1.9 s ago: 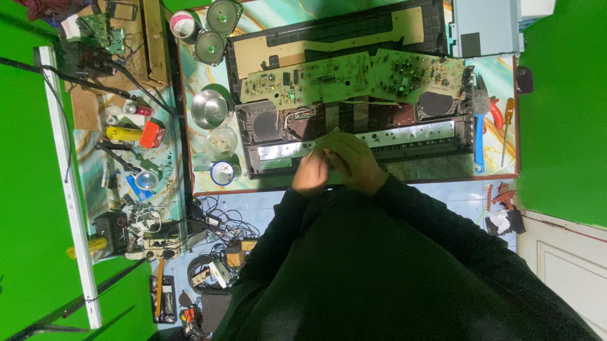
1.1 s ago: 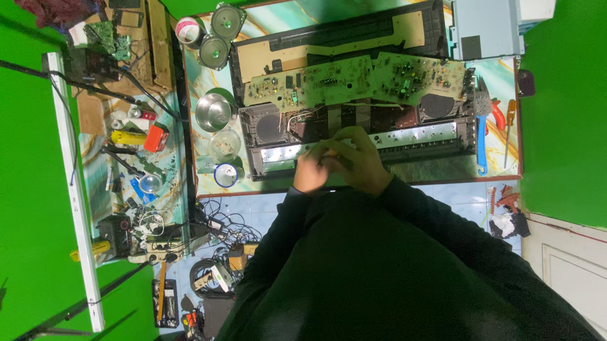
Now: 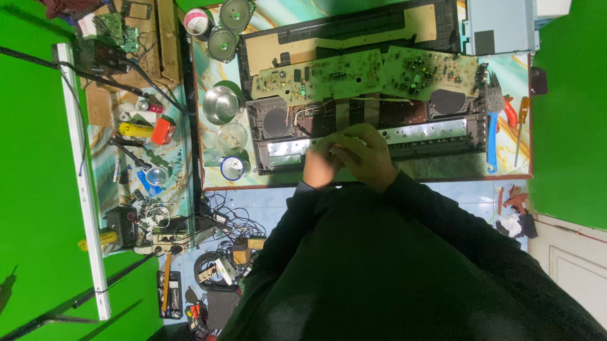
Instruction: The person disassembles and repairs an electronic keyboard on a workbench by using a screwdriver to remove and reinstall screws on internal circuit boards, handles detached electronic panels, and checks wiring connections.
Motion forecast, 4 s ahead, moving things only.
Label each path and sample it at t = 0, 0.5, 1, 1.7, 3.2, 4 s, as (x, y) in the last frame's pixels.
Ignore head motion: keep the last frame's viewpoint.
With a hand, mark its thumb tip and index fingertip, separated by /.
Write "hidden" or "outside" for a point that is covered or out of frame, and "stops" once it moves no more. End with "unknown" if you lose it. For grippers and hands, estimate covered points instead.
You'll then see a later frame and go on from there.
orange and black screwdriver: (335, 149) (333, 145) (333, 145) (328, 147) (318, 139) (336, 102)
left hand: (342, 153)/(340, 133) (337, 147)/(339, 132) (336, 149)/(337, 132) (335, 153)/(337, 143) (337, 143)/(337, 139) (328, 141)/(331, 144)

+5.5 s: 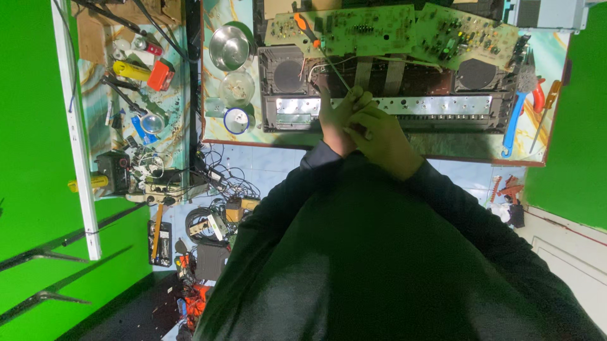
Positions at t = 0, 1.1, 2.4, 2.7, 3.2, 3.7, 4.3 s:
orange and black screwdriver: (321, 50) (301, 56) (94, 173) (65, 160) (4, 93) (26, 59) (35, 44)
left hand: (315, 78)/(350, 102) (308, 90)/(340, 100) (137, 176)/(152, 176) (111, 160)/(123, 159) (51, 105)/(67, 112) (71, 86)/(80, 97) (74, 74)/(82, 87)
right hand: (349, 132)/(349, 122) (337, 144)/(335, 131) (163, 193)/(150, 186) (134, 172)/(125, 169) (93, 131)/(81, 124) (69, 121)/(69, 114) (68, 113)/(68, 107)

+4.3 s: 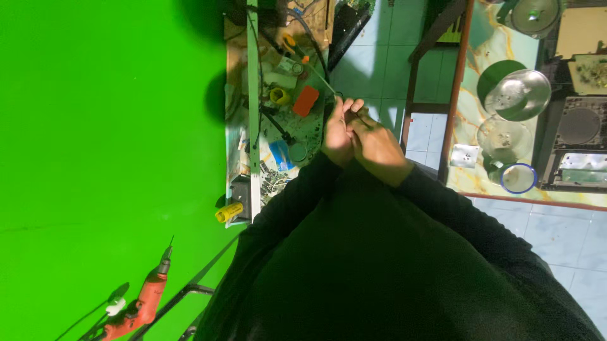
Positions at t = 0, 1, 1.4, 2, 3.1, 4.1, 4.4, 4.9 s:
orange and black screwdriver: (309, 63) (478, 21) (530, 118) (542, 178) (593, 227) outside outside outside
left hand: (336, 94)/(347, 107) (475, 81)/(467, 103) (498, 141)/(482, 150) (512, 178)/(490, 182) (533, 197)/(520, 203) (578, 225)/(566, 230) outside/(599, 219) outside
right hand: (353, 137)/(350, 130) (468, 129)/(478, 118) (515, 175)/(517, 175) (514, 205)/(514, 207) (574, 210)/(566, 213) outside/(598, 236) outside outside

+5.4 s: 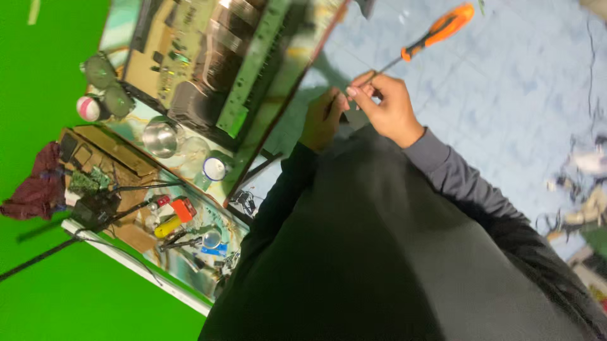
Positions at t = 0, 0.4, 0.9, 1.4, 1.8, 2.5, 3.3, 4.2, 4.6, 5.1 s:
orange and black screwdriver: (408, 54) (430, 24) outside outside outside outside (431, 8) outside outside outside
left hand: (340, 94)/(343, 100) (370, 84)/(373, 70) (420, 36)/(414, 22) (402, 42)/(390, 35) (394, 35)/(386, 36) (395, 29)/(387, 32) (399, 32)/(390, 30) outside outside outside
right hand: (351, 88)/(354, 91) (386, 66)/(387, 62) (437, 22)/(425, 18) (413, 19)/(413, 18) (410, 22)/(405, 14) (408, 22)/(402, 15) (405, 22)/(392, 25) (427, 7)/(407, 4) outside outside

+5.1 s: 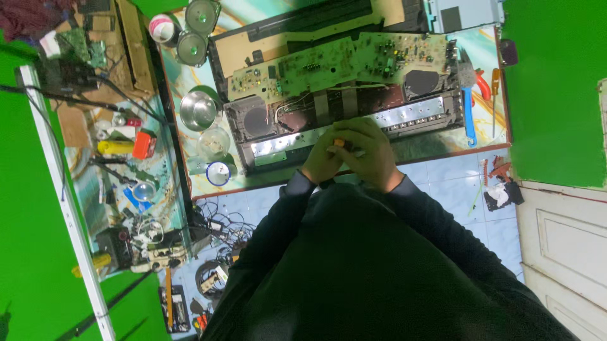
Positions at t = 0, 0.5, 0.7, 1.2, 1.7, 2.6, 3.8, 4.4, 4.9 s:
orange and black screwdriver: (340, 144) (345, 145) (340, 144) (353, 140) (352, 133) (358, 138) (357, 131) stops
left hand: (346, 149)/(352, 139) (348, 151)/(352, 143) (342, 149)/(346, 141) (353, 145)/(356, 135) (349, 143)/(348, 137) (350, 144)/(349, 136) (350, 138)/(348, 124) (357, 132)/(355, 120) (356, 136)/(353, 123)
right hand: (336, 149)/(338, 135) (343, 149)/(338, 134) (344, 146)/(333, 131) (359, 143)/(355, 131) (357, 142)/(347, 120) (358, 143)/(354, 129) (361, 136)/(354, 118) (367, 130)/(362, 115) (363, 136)/(362, 119)

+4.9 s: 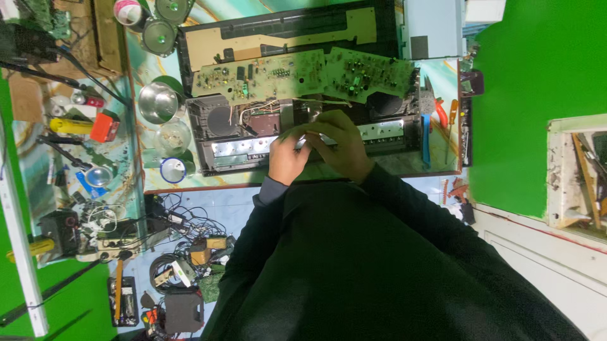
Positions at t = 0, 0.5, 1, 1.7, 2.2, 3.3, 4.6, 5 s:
orange and black screwdriver: (309, 134) (309, 135) (308, 134) (301, 140) (302, 139) (307, 133) (298, 135) (297, 137)
left hand: (307, 139)/(306, 126) (308, 144)/(309, 133) (307, 141)/(305, 128) (304, 145)/(303, 136) (305, 142)/(309, 131) (310, 141)/(309, 134) (303, 139)/(305, 138) (303, 145)/(307, 145)
right hand: (310, 140)/(308, 124) (308, 140)/(308, 127) (309, 138)/(306, 124) (303, 142)/(302, 130) (307, 141)/(301, 129) (312, 135)/(305, 123) (303, 142)/(296, 128) (300, 144)/(295, 127)

